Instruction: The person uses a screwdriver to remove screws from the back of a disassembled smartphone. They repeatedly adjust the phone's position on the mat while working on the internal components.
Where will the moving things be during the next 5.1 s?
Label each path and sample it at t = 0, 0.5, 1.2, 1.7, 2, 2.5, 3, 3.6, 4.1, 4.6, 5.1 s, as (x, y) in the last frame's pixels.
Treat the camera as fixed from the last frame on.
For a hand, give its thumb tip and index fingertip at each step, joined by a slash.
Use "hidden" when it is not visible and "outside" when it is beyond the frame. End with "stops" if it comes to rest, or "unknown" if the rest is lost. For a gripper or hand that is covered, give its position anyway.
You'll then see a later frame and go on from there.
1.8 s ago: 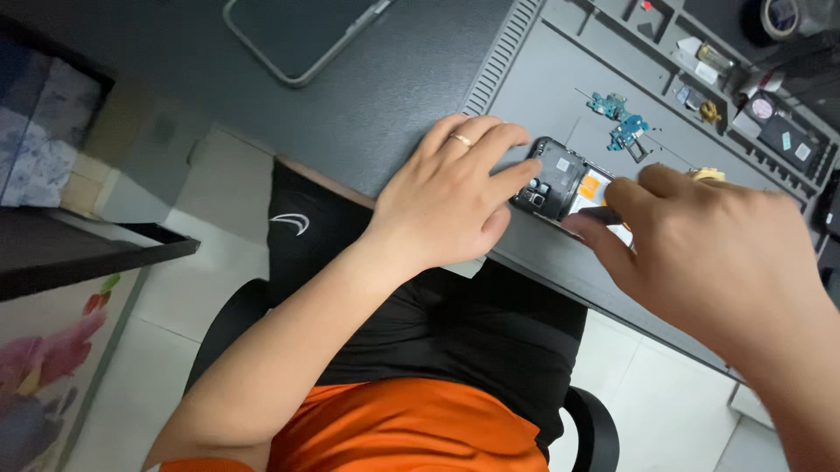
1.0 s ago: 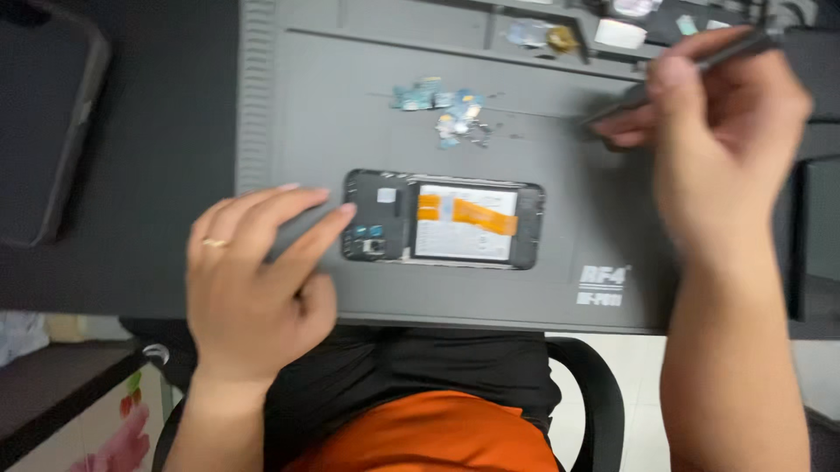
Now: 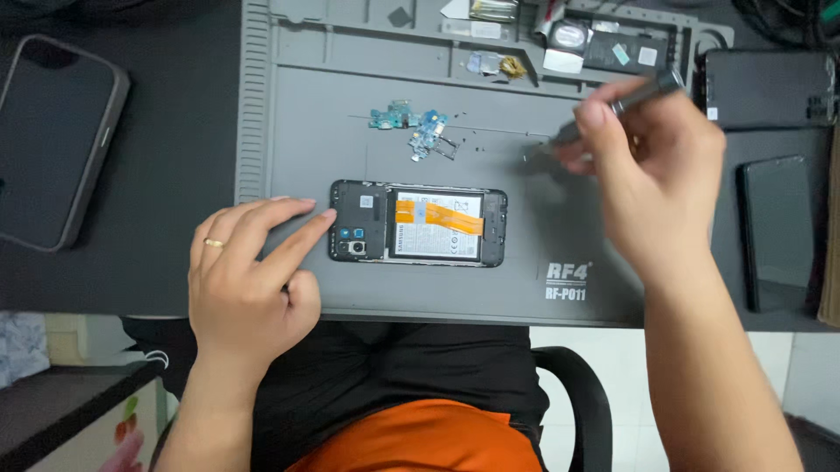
dark grey precision screwdriver: (612, 110) (573, 170) (564, 169) (526, 176) (505, 176) (518, 180) (518, 181) (529, 176) (545, 57) (521, 60) (529, 67)
left hand: (277, 268)/(329, 218) (277, 267)/(325, 219) (273, 264)/(326, 219) (279, 268)/(324, 225) (280, 271)/(320, 230) (286, 273)/(320, 234) (278, 275)/(318, 234) (272, 273)/(323, 231) stops
right hand: (587, 104)/(588, 113) (562, 164)/(561, 165) (548, 167)/(543, 168) (507, 196)/(505, 155) (495, 195)/(522, 165) (508, 188)/(580, 181) (498, 205)/(547, 171) (493, 200)/(574, 187) (506, 73)/(522, 73) (494, 72)/(509, 96) (500, 75)/(521, 109)

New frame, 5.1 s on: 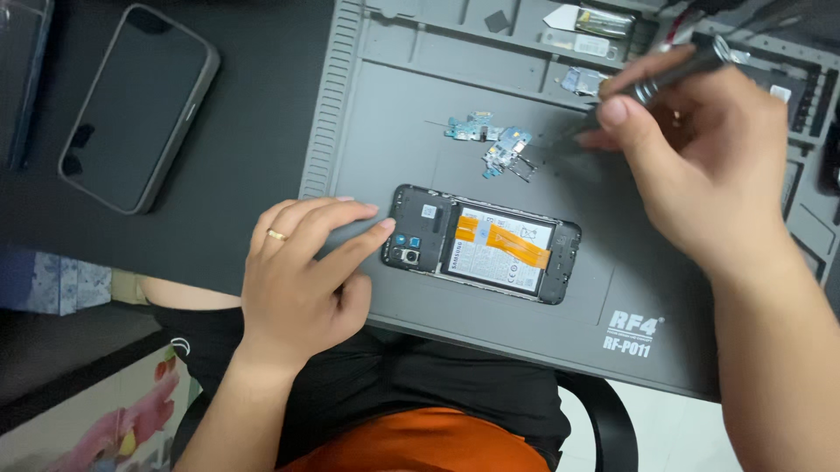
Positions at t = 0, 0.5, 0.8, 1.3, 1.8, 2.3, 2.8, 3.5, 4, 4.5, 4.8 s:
dark grey precision screwdriver: (646, 90) (457, 223) (448, 226) (455, 231) (456, 229) (470, 215) (460, 230) (473, 226) (560, 156) (538, 166) (496, 187)
left hand: (340, 260)/(390, 229) (409, 281)/(386, 243) (394, 264)/(386, 257) (387, 258)/(380, 262) (402, 274)/(377, 251) (415, 295)/(365, 236) (415, 294)/(367, 237) (376, 327)/(354, 237) (290, 393)/(323, 302) (296, 389)/(329, 316) (300, 376)/(329, 314)
right hand: (608, 95)/(624, 135) (427, 246)/(428, 229) (423, 247)/(423, 229) (432, 248)/(434, 231) (430, 246)/(434, 228) (442, 220)/(451, 213) (432, 234)/(442, 230) (446, 231)/(457, 222) (525, 159)/(539, 149) (507, 171)/(521, 166) (465, 200)/(483, 176)

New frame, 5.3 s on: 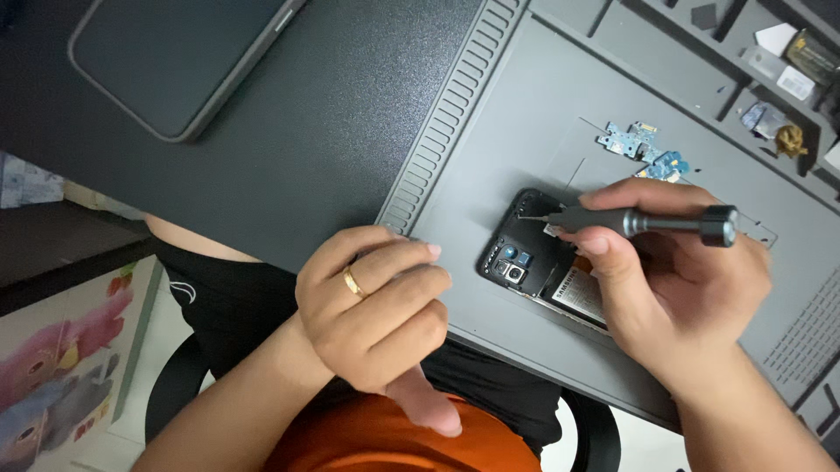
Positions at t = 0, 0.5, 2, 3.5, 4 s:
dark grey precision screwdriver: (627, 222) (614, 231) (574, 209) outside outside
left hand: (444, 441)/(416, 325) (450, 432)/(422, 318) (488, 287)/(485, 223) (505, 277)/(521, 216) (502, 274)/(521, 214)
right hand: (592, 224)/(606, 203) (572, 227)/(588, 213) (548, 228)/(631, 220) outside outside

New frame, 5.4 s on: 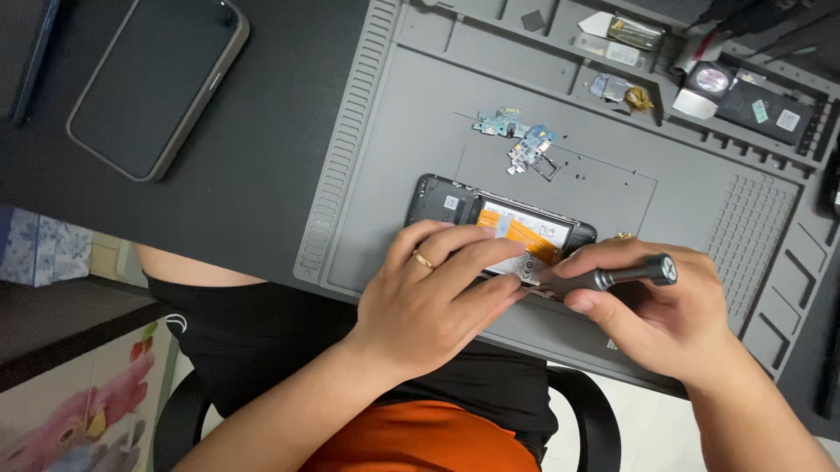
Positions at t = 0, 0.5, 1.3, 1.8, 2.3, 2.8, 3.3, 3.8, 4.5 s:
dark grey precision screwdriver: (602, 279) (601, 279) (712, 285) (661, 273) (662, 278) (595, 254) (619, 249) (612, 253) (760, 176)
left hand: (519, 276)/(506, 286) (515, 276)/(501, 289) (540, 302)/(514, 270) (535, 296)/(513, 269) (534, 317)/(521, 271) (517, 309)/(525, 257) (515, 312)/(535, 257) (515, 313)/(537, 257) (524, 307)/(534, 252)
right hand: (569, 296)/(570, 268) (569, 293)/(570, 269) (684, 280)/(679, 270) (635, 269)/(640, 259) (613, 279)/(651, 227) (571, 263)/(637, 267) (599, 265)/(649, 244) (598, 266)/(651, 254) (745, 162)/(735, 166)

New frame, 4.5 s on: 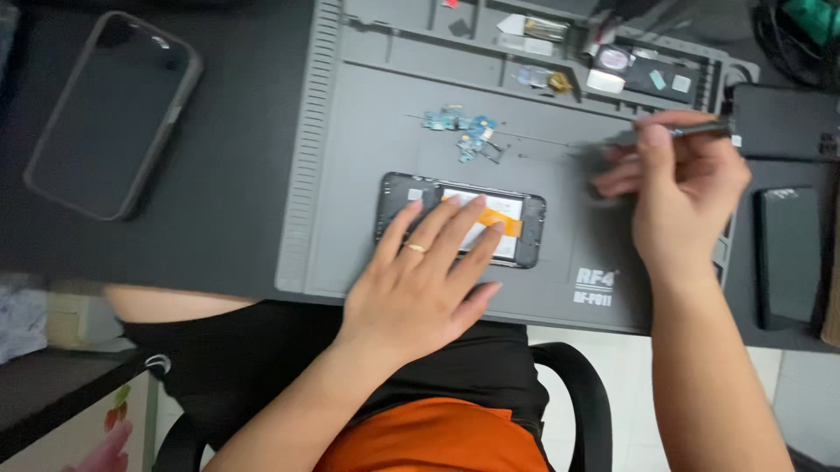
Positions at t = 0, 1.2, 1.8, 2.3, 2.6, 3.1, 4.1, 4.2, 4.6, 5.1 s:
dark grey precision screwdriver: (667, 132) (626, 168) (548, 232) (548, 232) (547, 234) (552, 232) (549, 238) (548, 238) (546, 238) (650, 228)
left hand: (497, 278)/(498, 226) (492, 268)/(491, 230) (485, 263)/(477, 259) (484, 261)/(474, 264) (484, 261)/(473, 264) (483, 260)/(472, 264) (482, 257)/(468, 266) (482, 258)/(468, 266) (486, 262)/(471, 263) (421, 261)/(396, 231)
right hand: (653, 122)/(647, 128) (612, 165)/(600, 166) (534, 246)/(523, 232) (533, 247)/(521, 232) (533, 250)/(520, 233) (535, 245)/(526, 232) (533, 252)/(523, 234) (532, 252)/(523, 233) (530, 252)/(522, 233) (630, 234)/(620, 227)

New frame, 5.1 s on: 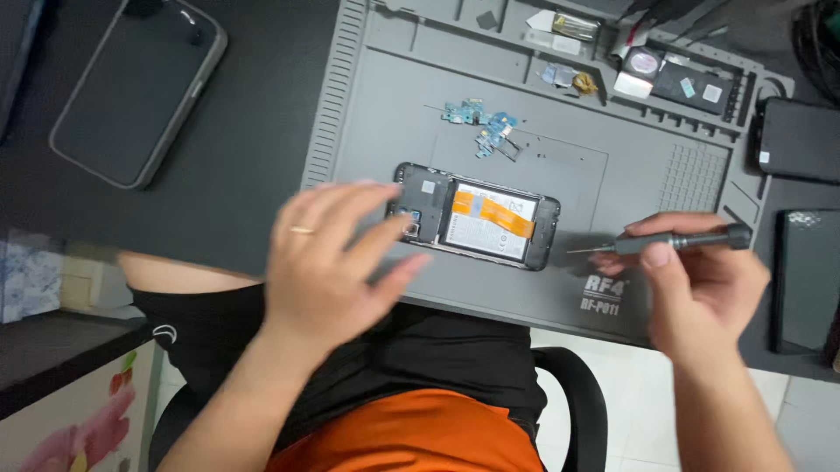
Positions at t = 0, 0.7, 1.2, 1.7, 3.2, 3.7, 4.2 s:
dark grey precision screwdriver: (669, 241) (620, 255) (597, 265) hidden (566, 252) (715, 147) (663, 150)
left hand: (433, 254)/(410, 222) (387, 230)/(383, 208) (384, 227)/(382, 209) (382, 236)/(376, 213) (400, 247)/(399, 199) (403, 242)/(408, 196) (406, 240)/(407, 195)
right hand: (648, 245)/(638, 238) (602, 254)/(599, 244) (564, 268)/(564, 248) (558, 252)/(586, 257) (559, 265)/(618, 263) (688, 140)/(689, 139) (639, 147)/(639, 153)

